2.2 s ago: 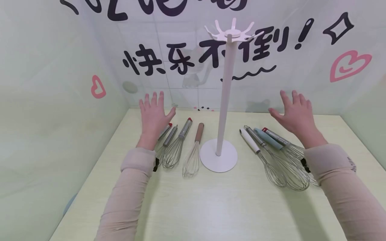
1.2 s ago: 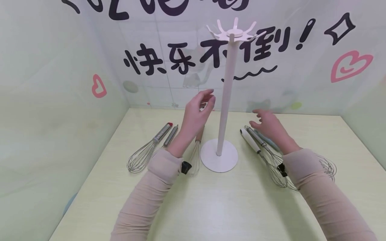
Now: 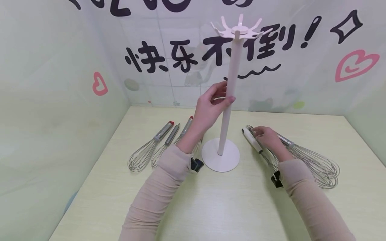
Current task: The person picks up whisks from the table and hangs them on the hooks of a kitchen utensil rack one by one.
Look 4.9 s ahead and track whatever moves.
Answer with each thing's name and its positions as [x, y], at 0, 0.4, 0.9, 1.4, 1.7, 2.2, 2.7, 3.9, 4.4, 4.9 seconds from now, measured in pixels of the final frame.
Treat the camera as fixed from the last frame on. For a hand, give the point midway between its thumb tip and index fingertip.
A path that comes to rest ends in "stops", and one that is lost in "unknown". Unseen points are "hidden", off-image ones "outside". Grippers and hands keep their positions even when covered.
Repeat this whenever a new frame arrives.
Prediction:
white-handled whisk: [261, 152] [261, 152] [261, 152] [258, 152] [258, 152] [257, 145] [256, 137] [266, 112] [270, 103] [273, 97]
right hand: [249, 133] [249, 136] [247, 138] [244, 140] [245, 141] [244, 135] [243, 122] [261, 92] [268, 80] [269, 72]

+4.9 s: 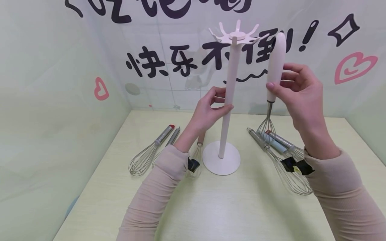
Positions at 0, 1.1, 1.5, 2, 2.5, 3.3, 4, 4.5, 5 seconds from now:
white-handled whisk: [271, 100] [271, 93] [266, 96] [257, 98] [254, 97] [249, 95] [250, 95] [247, 95] [246, 96]
right hand: [267, 76] [261, 69] [255, 71] [248, 76] [246, 77] [242, 84] [244, 86] [245, 88] [250, 96]

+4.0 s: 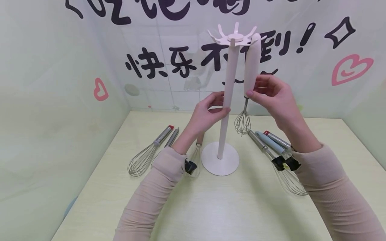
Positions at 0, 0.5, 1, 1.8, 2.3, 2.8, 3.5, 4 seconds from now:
right hand: [242, 87] [243, 89] [248, 97] [255, 112] [256, 121] [255, 127] [256, 135] [257, 139]

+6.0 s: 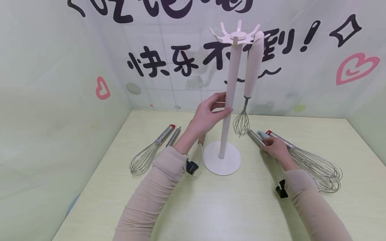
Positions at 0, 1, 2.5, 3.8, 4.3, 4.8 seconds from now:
steel whisk with hanging loop: [273, 155] [271, 147] [267, 129] [265, 119] [268, 111] [274, 103]
right hand: [256, 145] [256, 133] [256, 116] [256, 105] [259, 100] [267, 89]

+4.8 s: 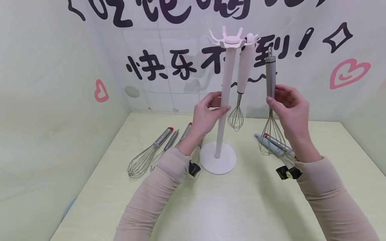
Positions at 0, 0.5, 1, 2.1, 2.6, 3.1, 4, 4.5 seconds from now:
steel whisk with hanging loop: [271, 106] [274, 97] [276, 93] [267, 99] [260, 101] [250, 101] [244, 100] [243, 100]
left hand: [222, 101] [222, 100] [222, 99] [222, 91] stops
right hand: [264, 93] [267, 84] [269, 79] [257, 88] [252, 89] [245, 90] [238, 91] [238, 91]

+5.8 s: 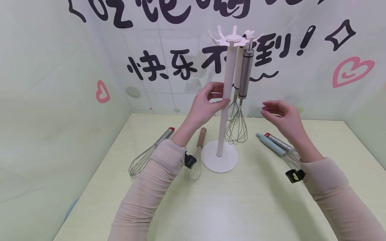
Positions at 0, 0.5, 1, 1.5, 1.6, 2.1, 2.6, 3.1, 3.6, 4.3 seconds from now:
right hand: [257, 108] [262, 121] [265, 128] [270, 136] [270, 137] [270, 142] [269, 144] [267, 146] [267, 148] [268, 145]

